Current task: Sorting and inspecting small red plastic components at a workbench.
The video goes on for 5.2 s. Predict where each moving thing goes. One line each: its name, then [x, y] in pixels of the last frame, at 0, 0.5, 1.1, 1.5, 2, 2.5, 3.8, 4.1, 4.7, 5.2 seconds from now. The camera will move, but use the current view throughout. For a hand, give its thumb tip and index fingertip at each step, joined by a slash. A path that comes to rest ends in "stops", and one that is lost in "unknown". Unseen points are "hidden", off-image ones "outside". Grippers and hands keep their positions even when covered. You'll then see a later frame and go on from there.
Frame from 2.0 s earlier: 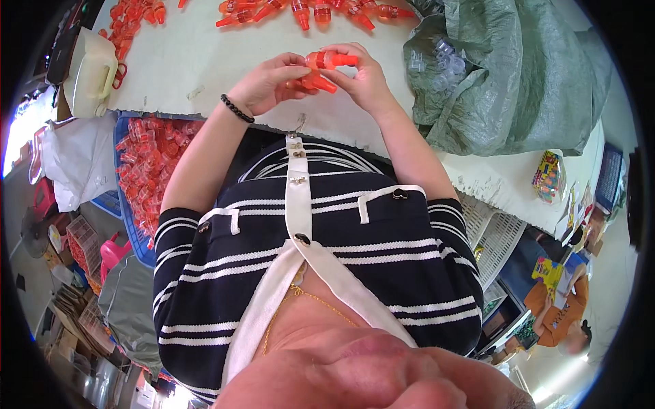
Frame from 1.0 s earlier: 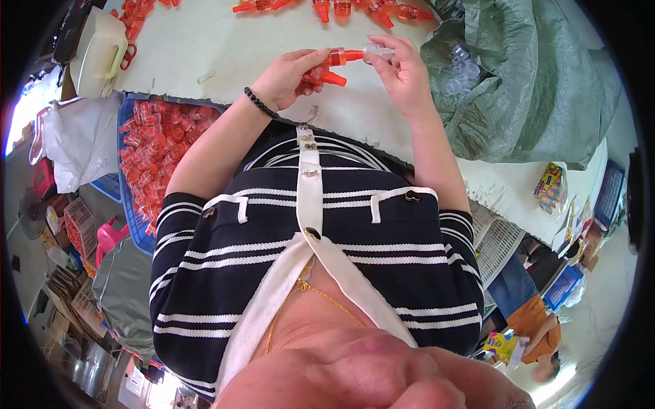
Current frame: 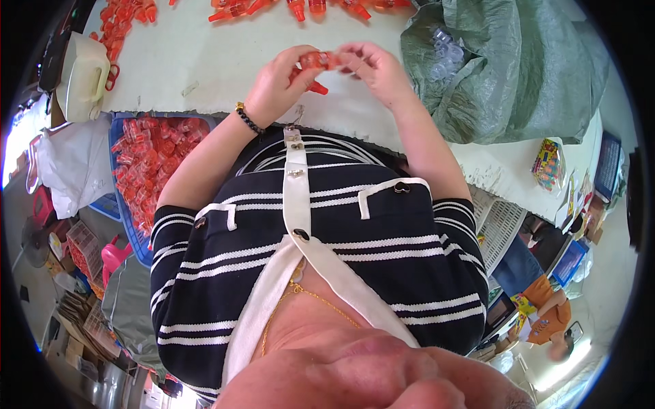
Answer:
red plastic bottle: [318, 61] [298, 42] [297, 41] [295, 41] [317, 81] [134, 184] hidden hidden hidden hidden
red plastic bottle: [309, 83] [300, 60] [302, 62] [311, 64] [311, 96] hidden hidden hidden hidden hidden
clear plastic cap: [334, 60] [311, 34] [310, 32] [312, 30] [334, 71] hidden hidden hidden hidden hidden
clear plastic cap: hidden [427, 33] [317, 61] [324, 65] hidden hidden hidden hidden hidden hidden
red plastic bottle: hidden hidden hidden hidden hidden [382, 1] [306, 56] [315, 54] [317, 61] [330, 89]
red plastic bottle: hidden hidden hidden hidden hidden hidden [296, 75] [305, 73] [308, 82] [299, 74]
clear plastic cap: hidden hidden hidden hidden hidden hidden hidden [439, 42] [334, 59] [343, 86]
left hand: [315, 66]/[314, 52] [283, 40]/[293, 45] [290, 38]/[293, 43] [298, 50]/[284, 38] [307, 94]/[307, 67] [139, 188]/[131, 177] [294, 53]/[305, 55] [297, 48]/[309, 50] [307, 53]/[317, 63] [318, 94]/[328, 75]
right hand: [347, 54]/[346, 46] [414, 34]/[426, 23] [315, 72]/[312, 51] [307, 73]/[309, 60] [316, 74]/[304, 94] [385, 4]/outside [423, 53]/[440, 41] [428, 47]/[443, 36] [333, 71]/[329, 47] [347, 69]/[339, 92]

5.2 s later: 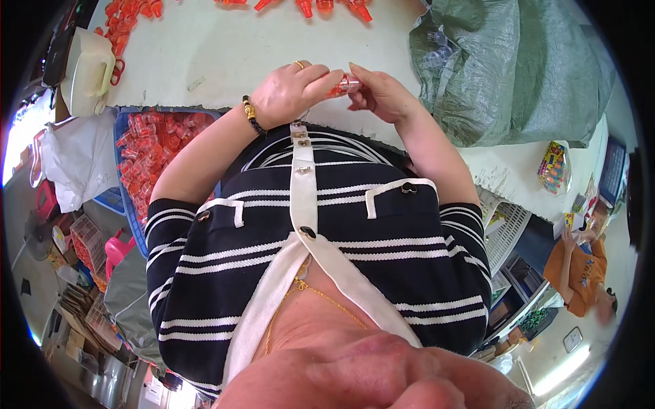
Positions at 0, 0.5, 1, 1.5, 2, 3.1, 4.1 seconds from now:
red plastic bottle: [338, 86] [297, 39] [306, 39] [320, 67] [149, 144] hidden hidden
red plastic bottle: [307, 69] [298, 62] [312, 63] [321, 85] hidden hidden hidden
clear plastic cap: [351, 83] [307, 27] [316, 27] [344, 56] [161, 133] hidden hidden
clear plastic cap: hidden [440, 40] [335, 59] hidden hidden hidden hidden
left hand: [325, 90]/[336, 71] [286, 37]/[297, 45] [299, 37]/[307, 44] [315, 71]/[307, 48] [152, 155]/[141, 141] [315, 58]/[319, 42] [313, 42]/[322, 63]
right hand: [355, 66]/[347, 89] [430, 62]/[427, 47] [329, 69]/[328, 49] [325, 68]/[314, 80] [360, 15]/[370, 7] [342, 57]/[344, 45] [333, 60]/[331, 42]

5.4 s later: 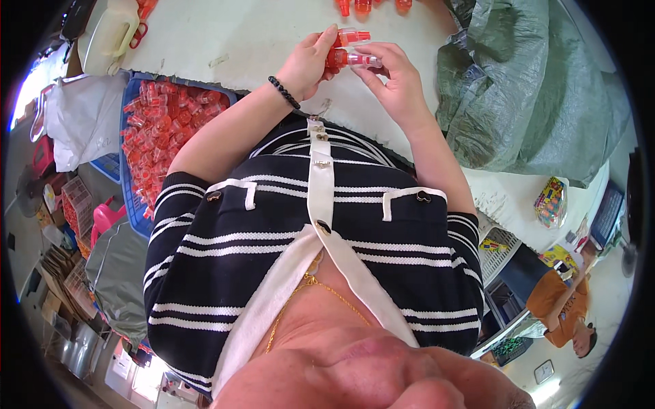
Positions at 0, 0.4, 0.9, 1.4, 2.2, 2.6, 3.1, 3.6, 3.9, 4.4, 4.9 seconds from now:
red plastic bottle: [343, 37] [334, 34] [207, 79] hidden hidden hidden hidden hidden hidden hidden hidden
red plastic bottle: [339, 58] [344, 61] [212, 100] hidden hidden hidden hidden hidden hidden hidden hidden
clear plastic cap: [358, 36] [359, 33] [227, 74] hidden hidden hidden hidden hidden hidden hidden hidden
clear plastic cap: [363, 60] [359, 62] [227, 100] hidden hidden hidden hidden hidden hidden hidden hidden
red plastic bottle: hidden hidden hidden hidden [325, 40] [334, 41] [349, 57] [349, 60] [347, 63] [336, 54] [323, 34]
red plastic bottle: hidden hidden hidden hidden [338, 54] [324, 68] [332, 74] [343, 87] [338, 90] [331, 74] [330, 61]
clear plastic cap: hidden hidden hidden hidden hidden hidden [394, 59] [368, 65] [367, 64] [350, 49] [341, 25]
clear plastic cap: hidden hidden hidden hidden hidden hidden hidden hidden hidden [376, 101] [362, 57]
left hand: [333, 29]/[343, 42] [343, 39]/[332, 29] [207, 87]/[202, 71] [164, 107]/[154, 90] [319, 34]/[329, 34] [323, 41]/[340, 41] [338, 45]/[352, 61] [356, 64]/[354, 63] [345, 63]/[344, 56] [331, 48]/[337, 57] [330, 38]/[323, 36]
right hand: [360, 68]/[361, 46] [347, 64]/[349, 55] [369, 32]/[375, 21] outside [335, 64]/[345, 52] [462, 69]/[478, 67] [388, 67]/[390, 47] [365, 66]/[363, 59] [380, 81]/[384, 66] [378, 113]/[381, 88] [356, 66]/[358, 49]

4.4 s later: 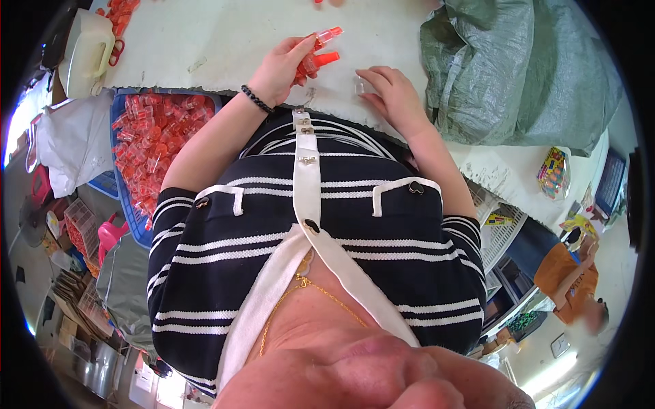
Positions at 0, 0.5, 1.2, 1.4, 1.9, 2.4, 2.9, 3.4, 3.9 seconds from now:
red plastic bottle: [315, 42] [299, 24] [309, 26] [328, 33] [225, 84] hidden hidden hidden hidden
red plastic bottle: [313, 62] [310, 49] [322, 51] hidden hidden hidden hidden hidden hidden
clear plastic cap: [330, 35] [317, 12] [327, 16] [343, 21] [230, 64] hidden hidden hidden hidden
clear plastic cap: [362, 85] [343, 42] [338, 51] hidden hidden hidden hidden hidden hidden
bunch of red plastic bottles: hidden hidden hidden hidden outside outside outside [326, 1] [321, 2]
left hand: [310, 36]/[317, 45] [307, 26]/[300, 25] [317, 30]/[311, 27] [335, 46]/[329, 25] [234, 91]/[217, 76] [136, 148]/[122, 152] outside [313, 36]/outside [325, 61]/[325, 22]
right hand: [367, 97]/[366, 71] [337, 52]/[338, 34] [322, 56]/[325, 44] [343, 42]/[332, 52] [285, 55]/[278, 73] [349, 9]/[343, 4] outside outside [537, 121]/[538, 128]

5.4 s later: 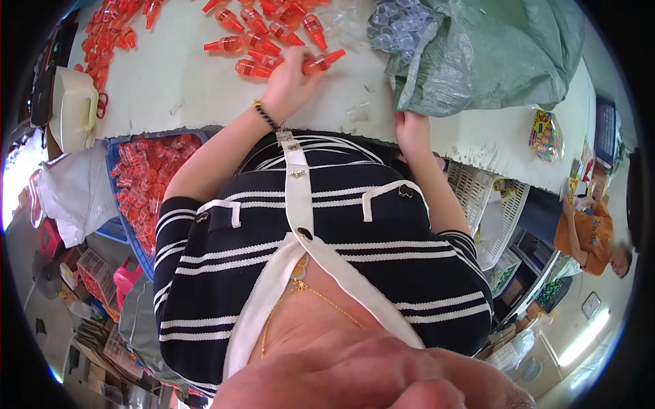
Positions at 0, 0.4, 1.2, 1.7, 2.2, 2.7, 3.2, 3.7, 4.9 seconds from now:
green woven sack: [486, 51] [461, 40] stops
red plastic bottle: [320, 63] [307, 63] [266, 53] [279, 75] [301, 98] [286, 84] [267, 59] [273, 61] hidden
red plastic bottle: hidden [298, 86] [274, 68] [280, 101] [285, 106] [288, 109] [272, 83] [278, 92] hidden
clear plastic cap: hidden hidden [335, 48] [301, 67] [313, 94] [308, 79] [279, 46] [289, 51] hidden
clear plastic cap: hidden hidden hidden hidden hidden hidden [344, 40] [296, 86] hidden
left hand: [320, 74]/[319, 57] [289, 64]/[303, 59] [258, 56]/[263, 49] [271, 65]/[287, 68] [299, 99]/[299, 82] [291, 87]/[291, 80] [260, 66]/[270, 67] [270, 62]/[278, 67] [165, 164]/[152, 148]
right hand: [396, 105]/[402, 92] [314, 106]/[318, 88] [334, 54]/[329, 40] [303, 75]/[296, 54] [312, 84]/[305, 92] [304, 84]/[300, 75] [340, 50]/[342, 31] [293, 100]/[285, 77] [350, 29]/[341, 14]

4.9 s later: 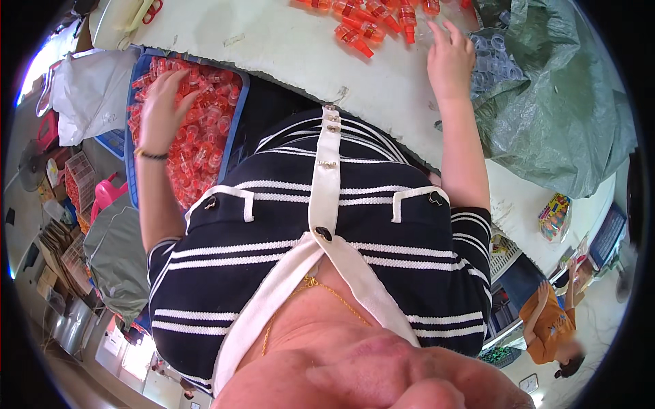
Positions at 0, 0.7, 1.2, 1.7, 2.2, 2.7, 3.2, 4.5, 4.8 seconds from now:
red plastic bottle: hidden [359, 47] [361, 64] hidden hidden hidden [346, 70] hidden hidden
red plastic bottle: hidden [335, 52] [337, 77] hidden hidden hidden [379, 59] hidden hidden
clear plastic cap: hidden [401, 45] [383, 65] hidden hidden hidden [353, 84] hidden hidden
left hand: [196, 92]/[189, 71] [359, 56]/[358, 47] [357, 54]/[362, 65] [370, 76]/[382, 58] [378, 50]/[381, 41] [381, 45]/[376, 27] [369, 57]/[369, 62] [229, 56]/[230, 27] [318, 7]/outside
right hand: [434, 42]/[433, 25] [394, 54]/[399, 36] [374, 71]/[375, 55] [389, 69]/[380, 73] [412, 54]/[419, 41] [425, 57]/[438, 42] [405, 76]/[409, 53] [457, 41]/[460, 25] [435, 43]/[442, 30]

